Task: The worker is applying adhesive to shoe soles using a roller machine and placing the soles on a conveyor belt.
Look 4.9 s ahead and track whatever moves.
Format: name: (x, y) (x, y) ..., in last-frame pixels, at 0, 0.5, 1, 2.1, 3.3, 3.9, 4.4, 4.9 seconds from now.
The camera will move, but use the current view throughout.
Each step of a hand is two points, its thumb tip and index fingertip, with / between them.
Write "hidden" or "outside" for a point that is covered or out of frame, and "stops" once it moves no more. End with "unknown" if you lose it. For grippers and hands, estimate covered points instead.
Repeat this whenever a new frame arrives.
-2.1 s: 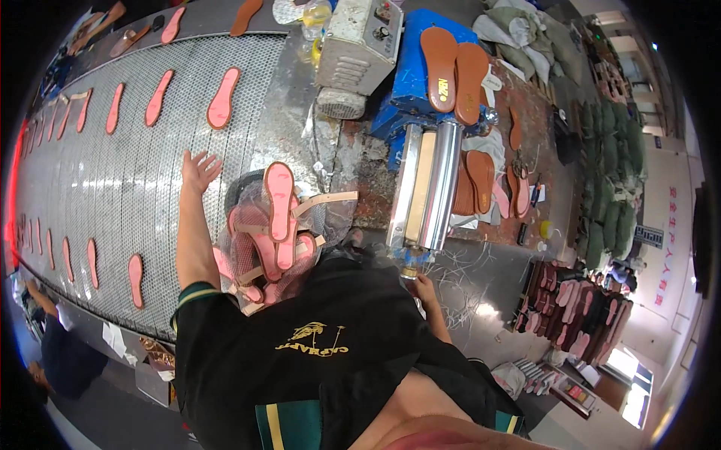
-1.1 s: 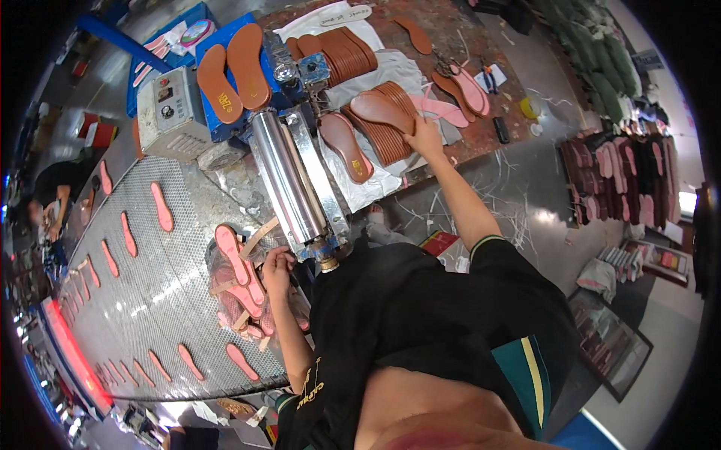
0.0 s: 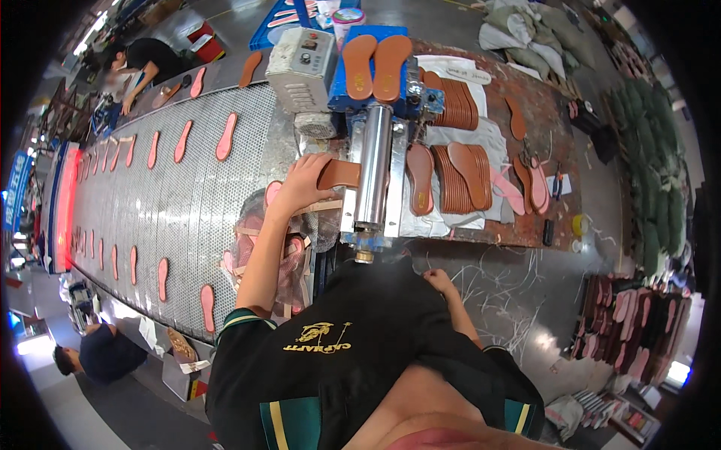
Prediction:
brown sole with pink underside: (341, 174) (297, 224) (241, 313) (224, 315) (211, 296) stops
brown sole with pink underside: (358, 66) (358, 66) (358, 66) (358, 66) (428, 109) (371, 177) (304, 173) (266, 235)
left hand: (330, 194)/(331, 157) (298, 234)/(301, 219) (238, 321)/(237, 308) (229, 325)/(217, 319) (209, 266)/(202, 260) (335, 192)/(347, 150) (284, 210)/(285, 182) (240, 241)/(256, 241)
right hand: (424, 276)/(425, 275) (432, 265)/(431, 266) (428, 246)/(426, 248) (512, 230)/(517, 227) (450, 139)/(450, 108) (429, 216)/(437, 192) (423, 287)/(426, 283) (419, 278)/(419, 278)

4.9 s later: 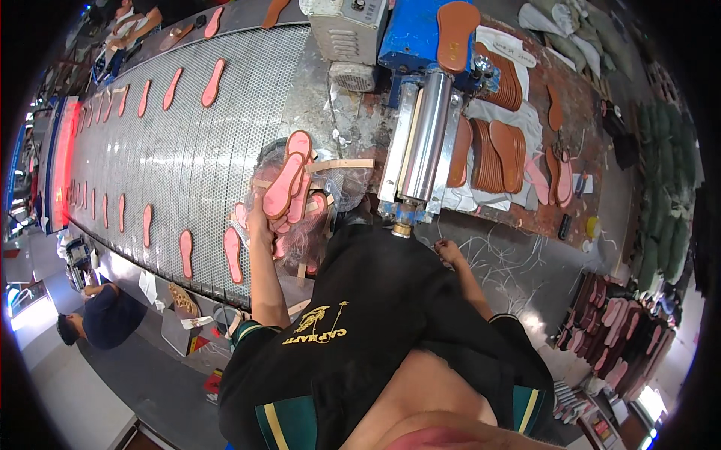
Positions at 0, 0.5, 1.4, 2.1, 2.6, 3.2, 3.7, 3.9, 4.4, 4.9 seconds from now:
brown sole with pink underside: (283, 186) (259, 98) (242, 85) stops
brown sole with pink underside: (506, 155) (506, 155) (506, 151) (491, 167) (414, 144) (339, 144) (331, 182) (311, 190) (230, 280) (244, 278)
left hand: (257, 194)/(273, 194) (232, 115)/(252, 119) (346, 188)/(340, 205) (361, 143)/(363, 129) (375, 160)/(382, 114) (339, 179)/(339, 151) (338, 191)/(339, 181) (317, 195)/(318, 183) (230, 278)/(231, 270) (241, 282)/(245, 274)
right hand: (436, 246)/(435, 246) (435, 260)/(434, 259) (504, 181)/(518, 175) (504, 189)/(513, 165) (449, 210)/(455, 194) (440, 258)/(438, 257) (431, 242)/(429, 243) (427, 234)/(427, 238) (417, 228)/(417, 230) (416, 231)/(415, 233)

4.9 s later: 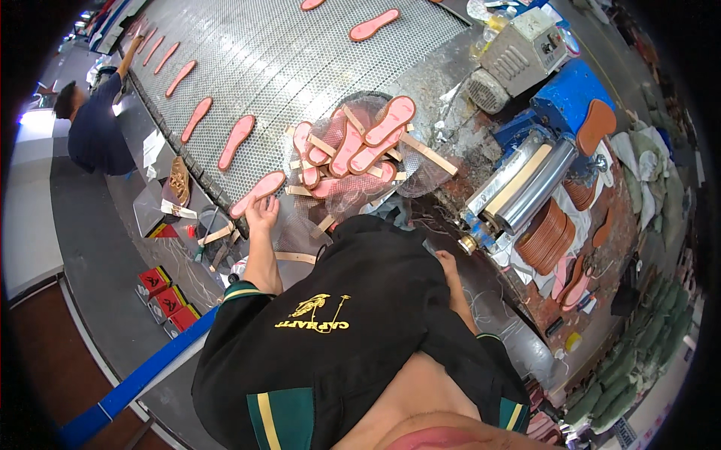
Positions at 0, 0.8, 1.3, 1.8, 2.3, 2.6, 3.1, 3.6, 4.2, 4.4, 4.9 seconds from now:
brown sole with pink underside: (257, 195) (272, 176) hidden hidden hidden hidden hidden hidden hidden (257, 144) (257, 144)
left hand: (251, 197)/(259, 192) (278, 180)/(281, 177) (294, 136)/(296, 138) (516, 145)/(519, 141) (517, 149)/(521, 147) (516, 152)/(517, 150) (508, 161)/(510, 158) (506, 163)/(506, 159) (499, 166)/(497, 160) (486, 173)/(485, 167) (480, 172)/(487, 168)
right hand: (436, 253)/(434, 254) (461, 272)/(458, 271) (443, 292)/(440, 290) (418, 289)/(414, 288) (414, 291)/(412, 289) (425, 288)/(423, 286) (419, 288)/(416, 290) stops

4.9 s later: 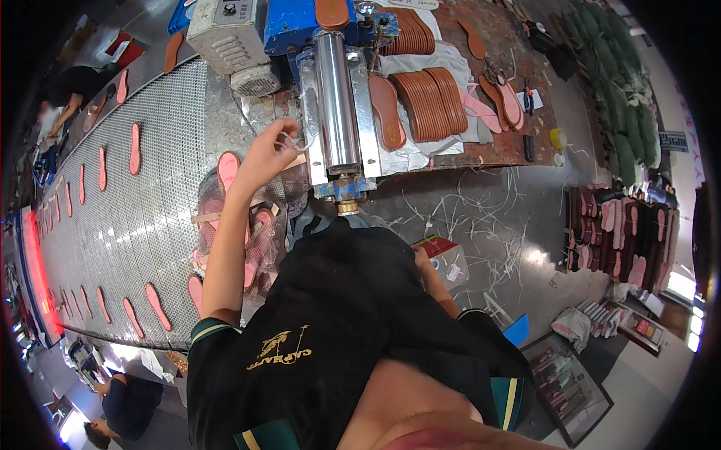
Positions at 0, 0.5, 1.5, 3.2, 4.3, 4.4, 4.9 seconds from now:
brown sole with pink underside: (331, 11) (331, 11) (331, 11) (331, 11) outside outside (420, 73)
left hand: (296, 150)/(298, 140) (312, 147)/(309, 141) (257, 194)/(261, 187) (242, 140)/(245, 133) (205, 186)/(207, 154) (211, 189)/(211, 159) (234, 165)/(234, 163)
right hand: (403, 249)/(404, 251) (402, 250)/(404, 253) (452, 196)/(448, 198) (443, 138)/(440, 125) (327, 4)/outside (328, 6)/outside (459, 98)/(453, 66)

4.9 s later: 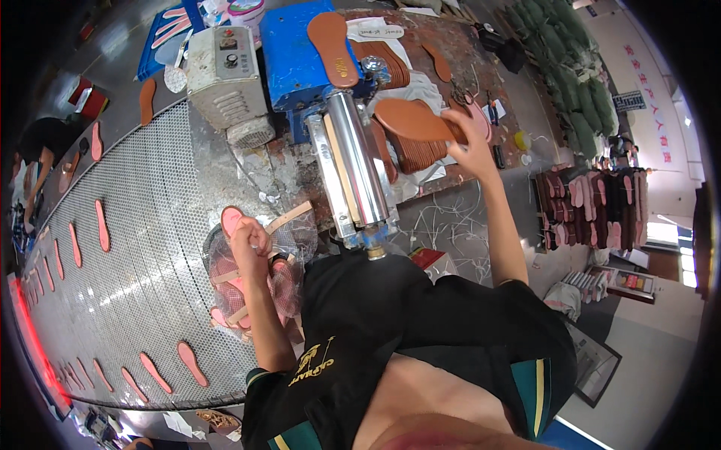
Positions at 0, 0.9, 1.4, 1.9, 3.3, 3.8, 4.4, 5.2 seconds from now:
brown sole with pink underside: (419, 121) (304, 181) (189, 264) (124, 248) (122, 225) stops
left hand: (257, 227)/(257, 225) (272, 205)/(282, 162) (180, 284)/(191, 268) (125, 284)/(135, 259) (144, 257)/(137, 262) (232, 231)/(235, 229) (387, 239)/(376, 247) (387, 197)/(382, 212)
right hand: (454, 142)/(447, 113) (413, 215)/(411, 201) (411, 232)/(410, 230) (418, 236)/(416, 238) (429, 230)/(432, 230) (332, 170)/(328, 152) (428, 239)/(423, 228) (434, 229)/(436, 228)

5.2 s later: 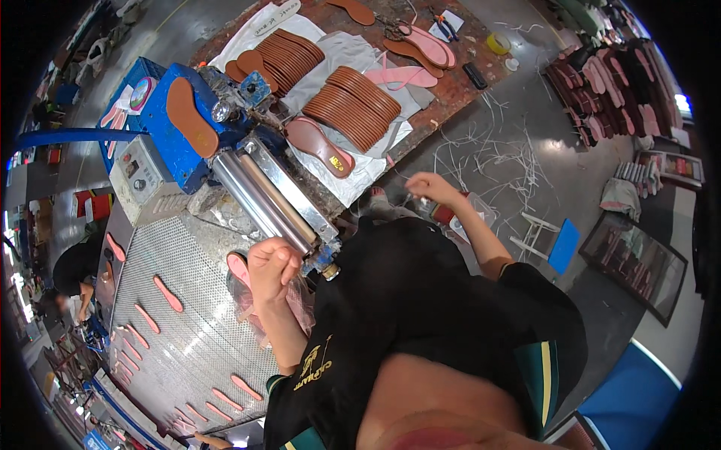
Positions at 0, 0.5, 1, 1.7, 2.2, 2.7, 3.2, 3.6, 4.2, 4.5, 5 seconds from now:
brown sole with pink underside: (191, 116) (191, 116) (164, 136) (291, 189) (245, 239) (237, 311) (182, 271) (177, 272) (175, 267) (174, 269) (165, 284)
left hand: (280, 250)/(290, 258) (252, 267)/(264, 263) (264, 284)/(254, 269) (279, 248)/(250, 208) (242, 269)/(222, 243) (233, 329)/(243, 312) (203, 313)/(214, 298) (201, 280)/(205, 282) (194, 270)/(183, 273) (191, 284)/(188, 284) (217, 307)/(228, 311)
right hand: (415, 199)/(419, 195) (248, 155)/(248, 136) (185, 138)/(171, 107) (329, 173)/(305, 147) (395, 201)/(392, 198) (411, 213)/(407, 211) (406, 220)/(403, 219) (412, 220)/(409, 220) (416, 239)/(417, 235) (407, 234)/(405, 232) (366, 143)/(368, 131)

